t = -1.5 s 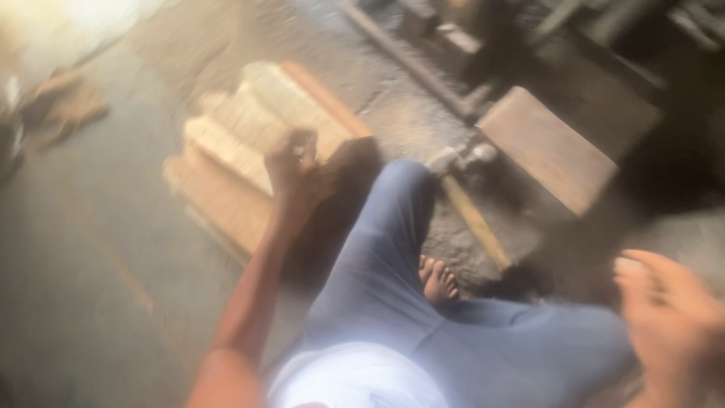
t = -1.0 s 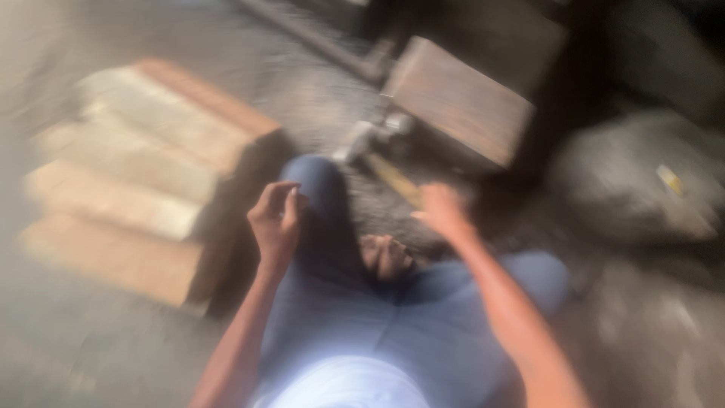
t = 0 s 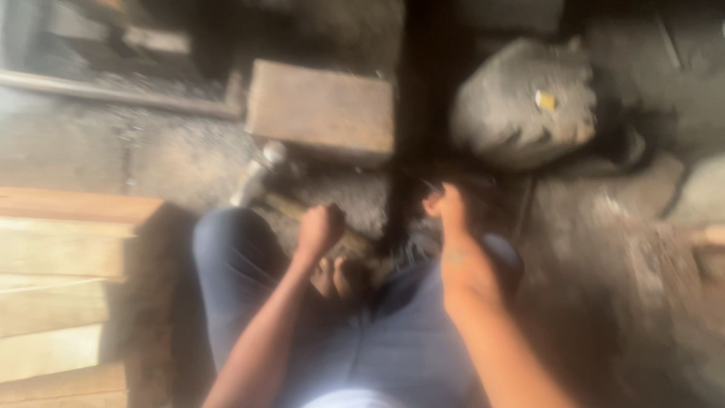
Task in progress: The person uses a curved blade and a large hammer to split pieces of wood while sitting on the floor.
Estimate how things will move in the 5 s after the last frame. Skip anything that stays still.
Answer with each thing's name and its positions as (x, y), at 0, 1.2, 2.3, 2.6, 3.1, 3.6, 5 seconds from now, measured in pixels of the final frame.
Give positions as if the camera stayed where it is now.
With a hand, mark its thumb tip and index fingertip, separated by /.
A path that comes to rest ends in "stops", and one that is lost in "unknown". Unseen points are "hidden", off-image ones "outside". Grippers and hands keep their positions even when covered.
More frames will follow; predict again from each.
large hammer with wooden handle: (290, 209) (290, 209) (289, 220) (293, 236) (406, 252) (471, 10) (400, 117)
curved metal blade: (434, 190) (317, 169) (282, 130) (279, 139) (296, 138) (292, 143) (322, 133)
left hand: (342, 213)/(336, 218) (286, 201)/(263, 194) (283, 173)/(290, 177) (274, 178)/(280, 181) (302, 175)/(311, 183) (293, 173)/(298, 182) (302, 185)/(311, 151)
right hand: (437, 177)/(430, 188) (424, 194)/(432, 212) (299, 243)/(295, 218) (284, 242)/(286, 241) (411, 271)/(418, 253) (407, 96)/(424, 78) (381, 145)/(388, 143)

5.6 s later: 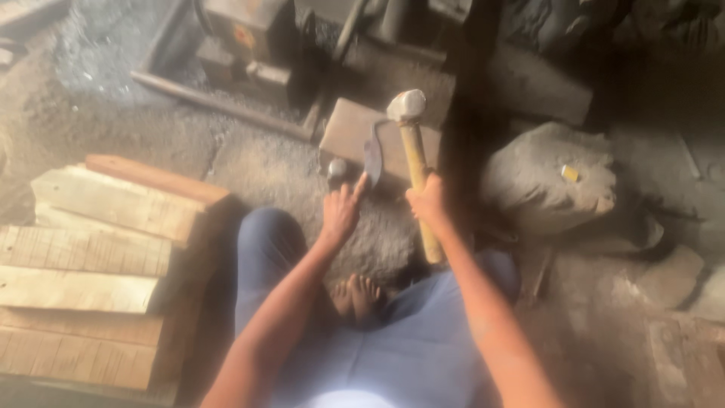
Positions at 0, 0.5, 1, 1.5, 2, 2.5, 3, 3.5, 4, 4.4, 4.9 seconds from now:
large hammer with wooden handle: (417, 168) (418, 176) (428, 124) (428, 187) (431, 188) (456, 130) (421, 181) (514, 103) (418, 169) (403, 176) (423, 185)
curved metal blade: (373, 161) (372, 175) (373, 175) (365, 169) (346, 163) (370, 182) (366, 177) (334, 131) (343, 134) (343, 134) (353, 153)
left hand: (348, 204)/(364, 176) (356, 222)/(366, 189) (354, 223)/(367, 192) (351, 211)/(362, 179) (346, 194)/(348, 184) (352, 223)/(361, 192) (346, 205)/(348, 192) (330, 139)/(329, 151) (319, 144)/(323, 152) (320, 145)/(322, 150) (341, 178)/(335, 176)
right hand: (409, 195)/(417, 192) (405, 197)/(414, 191) (415, 158)/(424, 153) (420, 206)/(431, 198) (415, 191)/(428, 182) (429, 149)/(440, 150) (411, 189)/(420, 180) (467, 127)/(470, 133) (404, 183)/(419, 174) (398, 182)/(406, 180) (409, 186)/(412, 189)

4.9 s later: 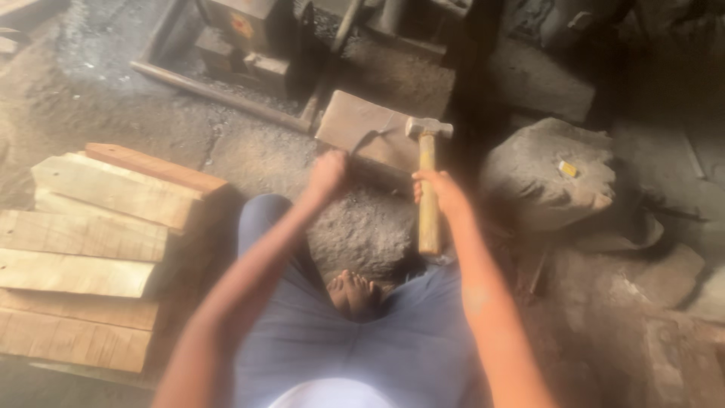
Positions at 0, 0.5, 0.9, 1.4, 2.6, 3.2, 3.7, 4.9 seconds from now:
large hammer with wooden handle: (428, 176) (413, 170) (418, 174) (414, 169) (411, 118) (399, 137) (484, 62) (425, 159)
curved metal blade: (360, 142) (370, 146) (380, 149) (376, 132) (366, 134) (368, 139) (371, 146) (363, 135)
left hand: (347, 166)/(341, 165) (359, 188)/(357, 183) (360, 192)/(360, 191) (359, 171)/(361, 182) (352, 168)/(360, 183) (352, 172)/(358, 190) (355, 175)/(361, 197) (349, 166)/(361, 181)
right hand: (414, 176)/(417, 179) (391, 157)/(408, 158) (386, 152)/(389, 158) (425, 161)/(415, 167) (394, 151)/(401, 145) (385, 155)/(396, 144) (419, 107)/(428, 105) (408, 180)/(411, 181)

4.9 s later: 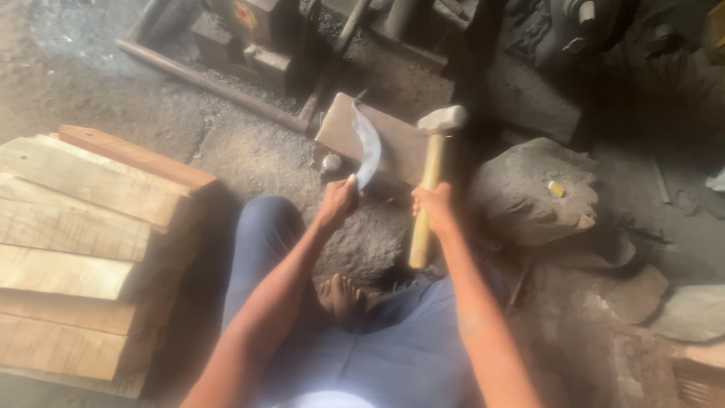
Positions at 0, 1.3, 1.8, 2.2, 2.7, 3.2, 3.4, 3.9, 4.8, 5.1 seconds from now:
large hammer with wooden handle: (432, 176) (424, 193) (423, 197) (416, 194) (422, 189) (518, 111) (585, 118) (485, 147) (424, 193) (424, 191)
curved metal blade: (370, 145) (374, 173) (377, 168) (372, 155) (389, 154) (387, 159) (388, 159) (386, 160) (368, 164) (374, 191)
left hand: (353, 175)/(363, 191) (362, 182)/(361, 184) (363, 188)/(362, 192) (364, 188)/(362, 189) (365, 191)/(380, 163) (364, 188)/(376, 165) (362, 190)/(377, 166) (366, 190)/(376, 167) (370, 188)/(371, 165) (368, 197)/(365, 174)
right hand: (413, 195)/(415, 197) (400, 179)/(400, 188) (436, 169)/(443, 156) (409, 190)/(427, 191) (418, 178)/(412, 176) (473, 141)/(480, 128) (498, 117)/(506, 116) (445, 169)/(453, 162) (410, 194)/(417, 193) (408, 179)/(423, 174)

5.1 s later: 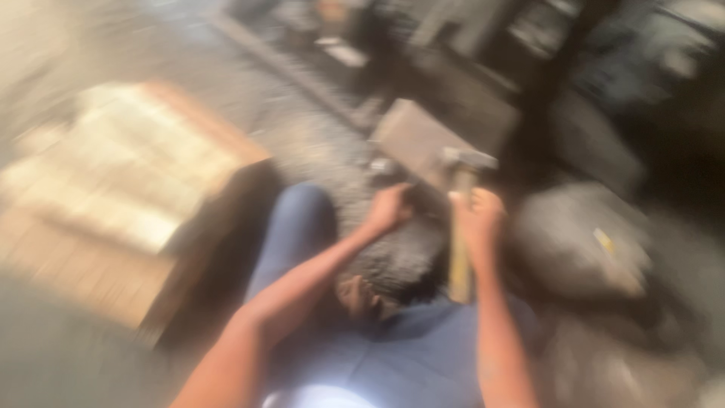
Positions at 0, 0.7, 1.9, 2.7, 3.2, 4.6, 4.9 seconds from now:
large hammer with wooden handle: (463, 213) (481, 207) (481, 207) (481, 207) (481, 207) (474, 214) (564, 225)
curved metal blade: (417, 202) (509, 178) (542, 214) (517, 97) (502, 88) (495, 74) (492, 89)
pale pointed wooden board: (88, 206) (88, 206) (351, 220) (422, 228) (427, 222) (429, 213) (429, 213)
left hand: (409, 205)/(412, 182) (113, 203)/(108, 208) (340, 223)/(342, 224) (406, 233)/(398, 231) (411, 232)/(405, 232) (483, 99)/(483, 96) (483, 103)/(484, 103)
right hand: (455, 199)/(472, 198) (526, 194)/(494, 185) (517, 206)/(509, 197) (485, 120)/(492, 102) (478, 117)/(482, 103) (487, 173)/(485, 179) (537, 203)/(541, 204)

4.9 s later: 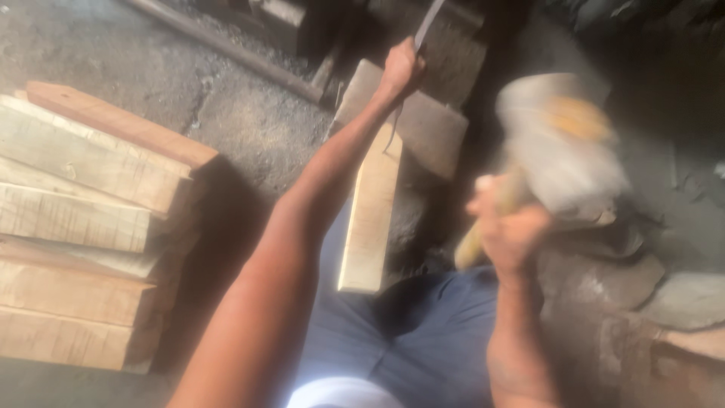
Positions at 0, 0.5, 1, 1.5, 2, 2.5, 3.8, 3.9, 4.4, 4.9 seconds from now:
large hammer with wooden handle: (521, 181) (435, 189) (414, 209) (413, 188) (405, 177) (594, 141) (451, 166) (442, 177) (437, 188) (434, 172)
curved metal blade: (421, 34) (419, 30) (420, 33) (428, 47) (413, 64) (394, 59) (393, 59) (392, 43) (418, 65) (329, 56)
pale pointed wooden board: (370, 210) (370, 210) (370, 210) (370, 210) (369, 217) (382, 203) (386, 201) (384, 205) (396, 241) (410, 238)
left hand: (414, 54)/(416, 52) (406, 65)/(411, 61) (411, 63)/(418, 53) (416, 71)/(422, 66) (362, 200)/(351, 210) (382, 188)/(369, 200) (382, 195)/(379, 202) (383, 194)/(379, 191) (390, 219)/(377, 217) (391, 203)/(399, 206)
right hand: (483, 187)/(487, 187) (419, 187)/(431, 181) (403, 193)/(415, 187) (414, 178)/(422, 176) (411, 181)/(424, 176) (540, 198)/(560, 199) (436, 174)/(444, 173) (430, 184)/(447, 177) (446, 188)/(445, 195) (442, 205)/(443, 214)

